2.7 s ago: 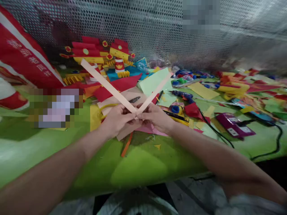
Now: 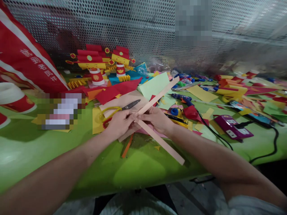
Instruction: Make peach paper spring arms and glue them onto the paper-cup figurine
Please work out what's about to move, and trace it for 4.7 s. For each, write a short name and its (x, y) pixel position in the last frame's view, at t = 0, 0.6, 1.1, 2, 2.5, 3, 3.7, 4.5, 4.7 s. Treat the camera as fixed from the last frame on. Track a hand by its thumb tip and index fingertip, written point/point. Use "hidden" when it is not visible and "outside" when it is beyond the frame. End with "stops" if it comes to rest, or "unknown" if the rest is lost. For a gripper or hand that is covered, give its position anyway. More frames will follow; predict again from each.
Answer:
folded peach paper strips: (137, 117) (136, 118) (136, 117) (135, 117) (138, 116) (140, 118) (140, 122) (139, 117) (138, 116)
left hand: (138, 114)/(134, 123) (136, 116)/(134, 123) (137, 118)/(136, 123) (136, 113)/(136, 119) (140, 116)/(139, 119) (139, 115)/(139, 122) (141, 123)/(140, 128) (142, 120)/(140, 125) (142, 117)/(139, 123)
right hand: (136, 118)/(136, 115) (135, 118)/(136, 120) (136, 118)/(136, 117) (139, 120)/(133, 110) (146, 116)/(139, 115) (140, 121)/(138, 117) (140, 121)/(142, 124) (139, 118)/(141, 121) (138, 120)/(139, 120)

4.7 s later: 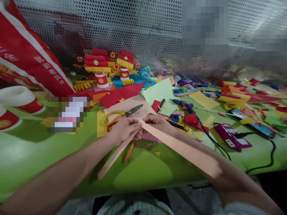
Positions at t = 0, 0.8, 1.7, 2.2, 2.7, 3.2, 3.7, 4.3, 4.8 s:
left hand: (145, 124)/(142, 129) (142, 131)/(142, 133) (142, 121)/(140, 122) (140, 119)/(139, 123) (142, 121)/(143, 127) (145, 122)/(144, 128) (144, 122)/(143, 127) stops
right hand: (142, 127)/(141, 126) (140, 126)/(142, 129) (144, 120)/(142, 119) (142, 124)/(139, 125) (140, 122)/(144, 123) (140, 121)/(142, 120) (140, 118)/(143, 123) stops

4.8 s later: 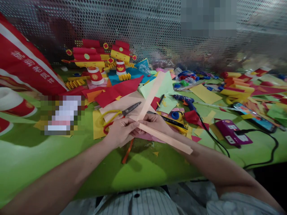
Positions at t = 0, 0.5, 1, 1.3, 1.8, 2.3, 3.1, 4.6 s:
left hand: (141, 123)/(139, 128) (139, 124)/(135, 130) (139, 128)/(136, 135) (138, 127)/(136, 136) (134, 123)/(134, 133) (135, 122)/(135, 130) (139, 125)/(135, 135) (139, 123)/(138, 127)
right hand: (138, 121)/(140, 125) (139, 123)/(136, 127) (137, 129)/(134, 129) (139, 126)/(137, 125) (139, 129)/(134, 121) (140, 128)/(134, 120) (143, 124)/(137, 124) (138, 135)/(137, 118)

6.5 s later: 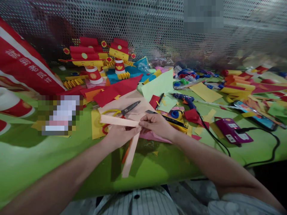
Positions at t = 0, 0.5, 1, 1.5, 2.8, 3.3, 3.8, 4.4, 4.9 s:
left hand: (141, 129)/(140, 129) (140, 127)/(139, 134) (140, 127)/(140, 129) (142, 132)/(145, 130) (136, 120)/(134, 126) (138, 121)/(138, 125) (139, 122)/(140, 127) (138, 124)/(139, 126) (142, 124)/(138, 128)

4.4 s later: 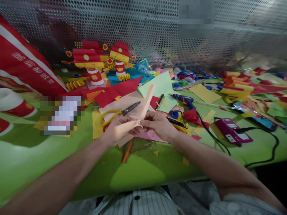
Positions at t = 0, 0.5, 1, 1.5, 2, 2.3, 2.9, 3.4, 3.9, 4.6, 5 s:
left hand: (139, 123)/(140, 126) (142, 123)/(138, 127) (139, 121)/(136, 126) (138, 125)/(136, 131) (138, 127)/(136, 133) (135, 125)/(136, 129) (137, 122)/(135, 127) (139, 127)/(138, 129) (141, 127)/(139, 130) (144, 126)/(140, 127) (143, 128)/(140, 128)
right hand: (139, 123)/(141, 122) (137, 124)/(140, 123) (139, 122)/(138, 122) (137, 128)/(136, 126) (137, 127)/(136, 126) (140, 129)/(134, 122) (140, 130)/(133, 120) (146, 123)/(139, 123) (140, 130)/(141, 129) (140, 126)/(136, 121) (139, 126)/(141, 128)

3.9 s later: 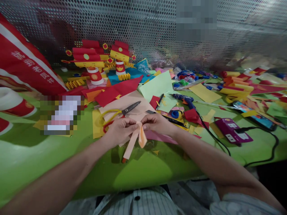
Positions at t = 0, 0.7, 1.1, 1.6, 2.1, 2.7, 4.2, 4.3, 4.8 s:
right hand: (140, 129)/(141, 128) (140, 125)/(136, 120) (140, 126)/(141, 127) (138, 128)/(140, 128) (140, 126)/(143, 127) (138, 124)/(140, 128) (139, 120)/(142, 123) (139, 121)/(142, 124) (139, 122)/(141, 126)

